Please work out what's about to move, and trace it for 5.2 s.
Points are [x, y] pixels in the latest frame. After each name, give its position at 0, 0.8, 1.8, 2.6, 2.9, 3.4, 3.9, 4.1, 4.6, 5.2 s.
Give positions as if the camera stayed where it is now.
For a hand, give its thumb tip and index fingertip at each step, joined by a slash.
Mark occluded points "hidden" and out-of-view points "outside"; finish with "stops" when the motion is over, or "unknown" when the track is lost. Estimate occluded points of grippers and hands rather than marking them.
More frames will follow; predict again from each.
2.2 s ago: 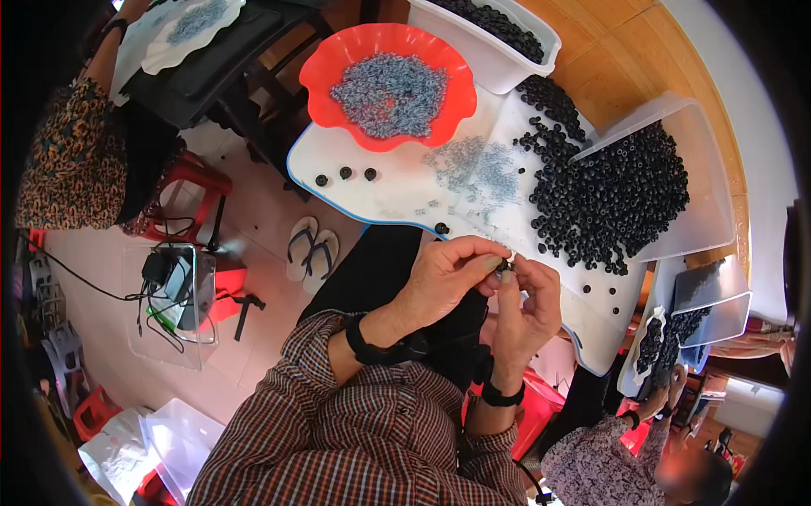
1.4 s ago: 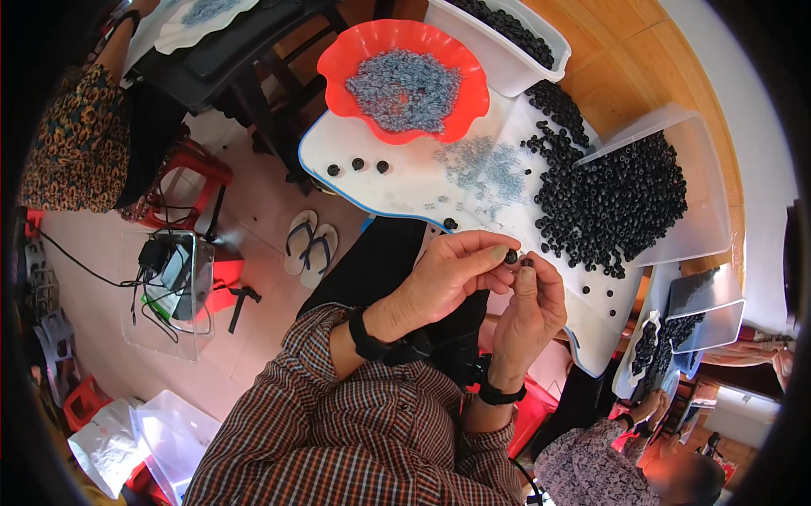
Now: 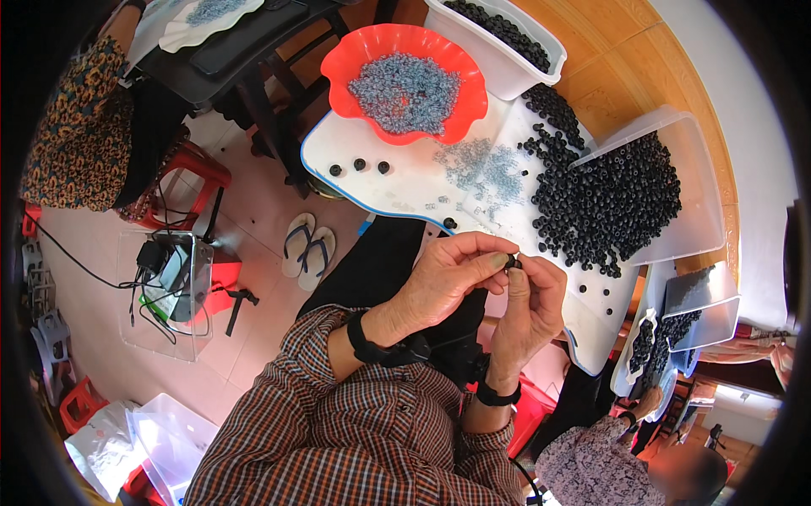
black plastic cap: [511, 261] [506, 265] [508, 267] hidden hidden [494, 256] hidden hidden hidden hidden
left hand: [496, 257]/[512, 249] [496, 263]/[509, 251] [496, 265]/[508, 255] [498, 276]/[500, 265] [493, 268]/[504, 262] [487, 240]/[502, 246] [538, 100]/[545, 120] [547, 37]/[552, 55] [460, 199]/[459, 194] [454, 237]/[457, 217]
right hand: [515, 270]/[524, 261] [510, 273]/[517, 266] [508, 279]/[515, 269] [497, 285]/[504, 277] [508, 287]/[514, 279] [505, 280]/[510, 272] [494, 279]/[498, 271] [497, 278]/[501, 272] [490, 255]/[494, 246] [478, 245]/[480, 235]

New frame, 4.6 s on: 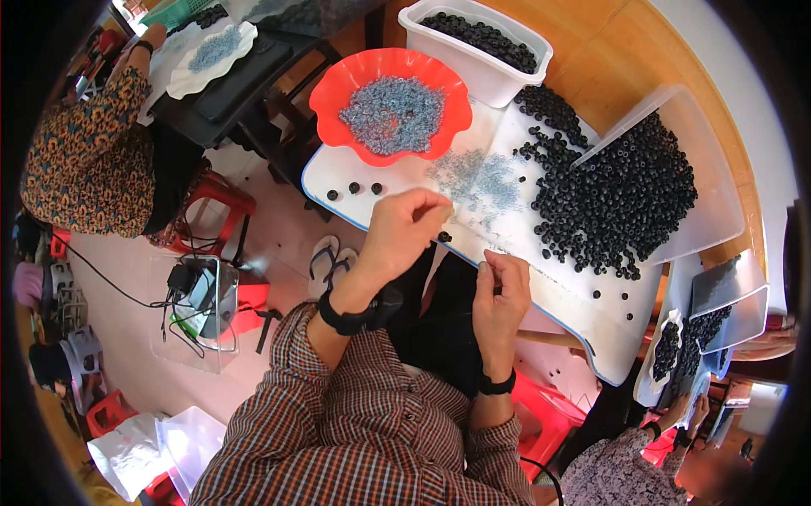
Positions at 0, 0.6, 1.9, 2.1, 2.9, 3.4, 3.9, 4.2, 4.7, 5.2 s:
black plastic wheel: [444, 237] [455, 241] [475, 247] hidden hidden hidden hidden hidden hidden hidden
small translucent blue gear: hidden hidden hidden hidden hidden hidden [513, 262] [518, 268] [541, 280] [551, 285]
left hand: [451, 213]/[452, 207] [453, 250]/[455, 231] [476, 253]/[478, 240] [512, 153]/[513, 159] [474, 230]/[472, 219] [468, 223]/[465, 216] [509, 255]/[509, 263] [517, 259]/[516, 274] [536, 264]/[535, 261] [539, 259]/[543, 246]
right hand: [489, 266]/[492, 256] [477, 257]/[478, 247] [491, 260]/[483, 265] [490, 264]/[484, 268] [485, 268]/[484, 271] [486, 268]/[486, 273] [512, 276]/[515, 266] [519, 278]/[522, 268] [540, 286]/[548, 280] [551, 290]/[559, 286]

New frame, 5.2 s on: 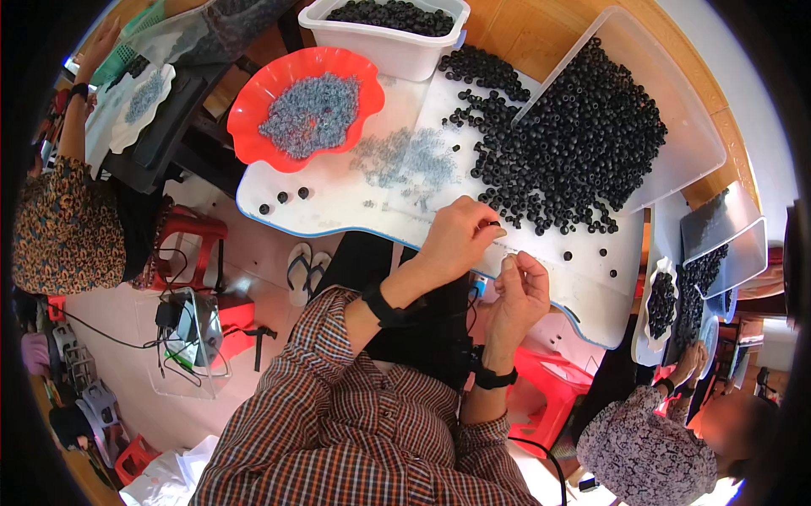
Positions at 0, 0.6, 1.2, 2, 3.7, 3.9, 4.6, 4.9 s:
small translucent blue gear: [511, 256] [496, 245] [482, 240] hidden hidden hidden hidden hidden
black plastic cap: [494, 225] [474, 235] [478, 238] [453, 235] [440, 240] stops
left hand: [492, 229]/[494, 215] [465, 226]/[477, 223] [472, 243]/[475, 235] [442, 232]/[457, 226] [428, 233]/[445, 232] stops
right hand: [511, 261]/[520, 255] [495, 252]/[504, 237] [488, 248]/[488, 240] [484, 255]/[486, 246] [498, 257]/[502, 248] [485, 256]/[487, 245] [483, 256]/[481, 240] [468, 255]/[469, 241]

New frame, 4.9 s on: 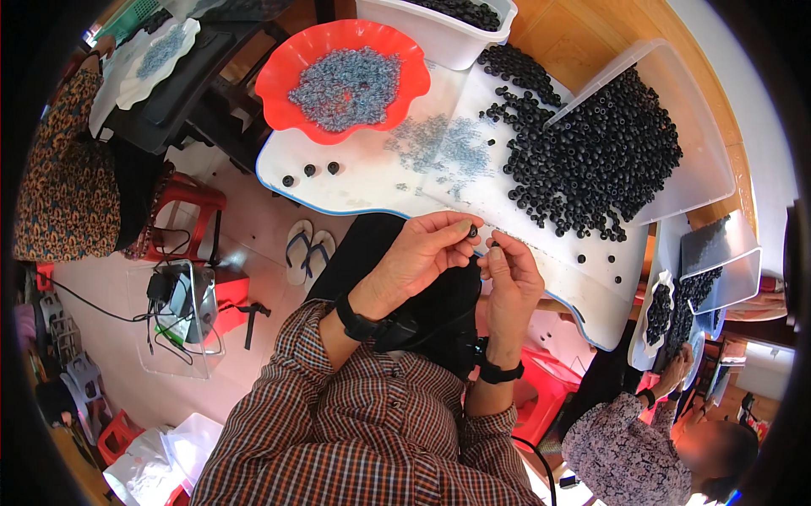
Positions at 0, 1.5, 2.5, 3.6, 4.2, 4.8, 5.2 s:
small black plastic insert: [494, 244] [483, 240] [482, 240] [480, 239] [480, 239] stops
right hand: [496, 249]/[497, 234] [485, 249]/[494, 237] [484, 248]/[491, 240] [480, 247]/[487, 235] [481, 247]/[485, 239] [476, 245]/[482, 238] [474, 244]/[481, 238]

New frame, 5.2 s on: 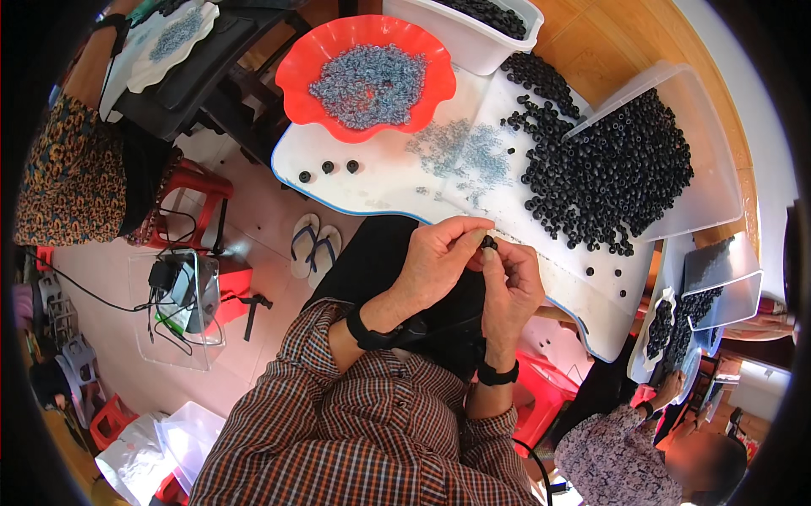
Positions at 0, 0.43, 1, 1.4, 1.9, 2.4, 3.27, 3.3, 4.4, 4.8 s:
black plastic cap: [488, 242] [485, 239] [482, 234] [480, 237] hidden hidden [503, 255] [504, 248] hidden hidden
left hand: [481, 235]/[491, 228] [489, 249]/[490, 235] [472, 229]/[489, 226] [468, 230]/[488, 229] [489, 250]/[502, 244] [481, 241]/[498, 238] [506, 258]/[512, 246] [506, 250]/[511, 239] [432, 192]/[428, 182] [438, 201]/[435, 188]
right hand: [489, 252]/[496, 247] [484, 255]/[492, 248] [497, 261]/[503, 252] [497, 257]/[501, 246] [493, 251]/[486, 236] [506, 253]/[495, 232] [512, 264]/[514, 251] [512, 263]/[514, 250] [481, 259]/[482, 253] [468, 261]/[470, 254]

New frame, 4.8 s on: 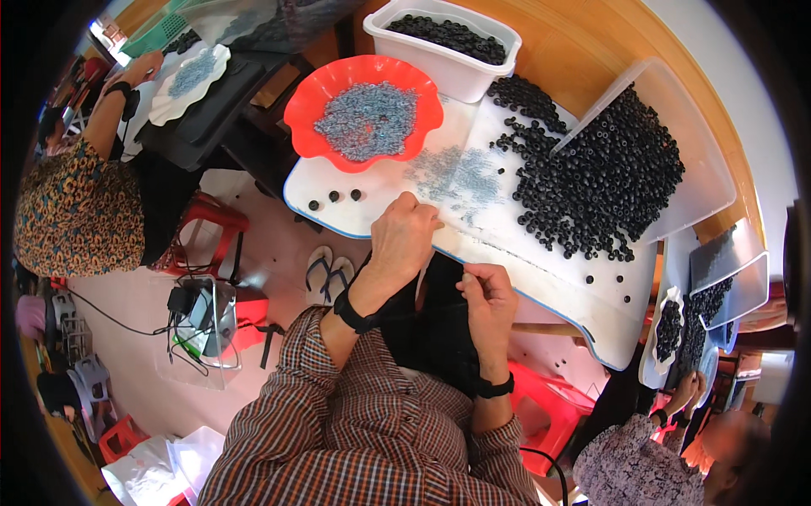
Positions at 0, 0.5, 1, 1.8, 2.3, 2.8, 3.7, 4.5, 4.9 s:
black plastic cap: hidden hidden hidden hidden [511, 245] [503, 257] [478, 272] stops
left hand: [436, 223]/[432, 212] [454, 229]/[451, 224] [510, 251]/[504, 265] [521, 226]/[519, 222] [505, 238]/[516, 236] [495, 248]/[508, 248] [475, 264]/[487, 265] [476, 260]/[487, 260] [477, 258]/[490, 259]
right hand: [468, 278]/[469, 270] [476, 269]/[478, 260] [512, 268]/[515, 261] [522, 275]/[523, 272] [523, 273]/[524, 267] [512, 268]/[514, 262] [485, 275]/[486, 272] [550, 255]/[556, 251] [549, 264]/[552, 261]

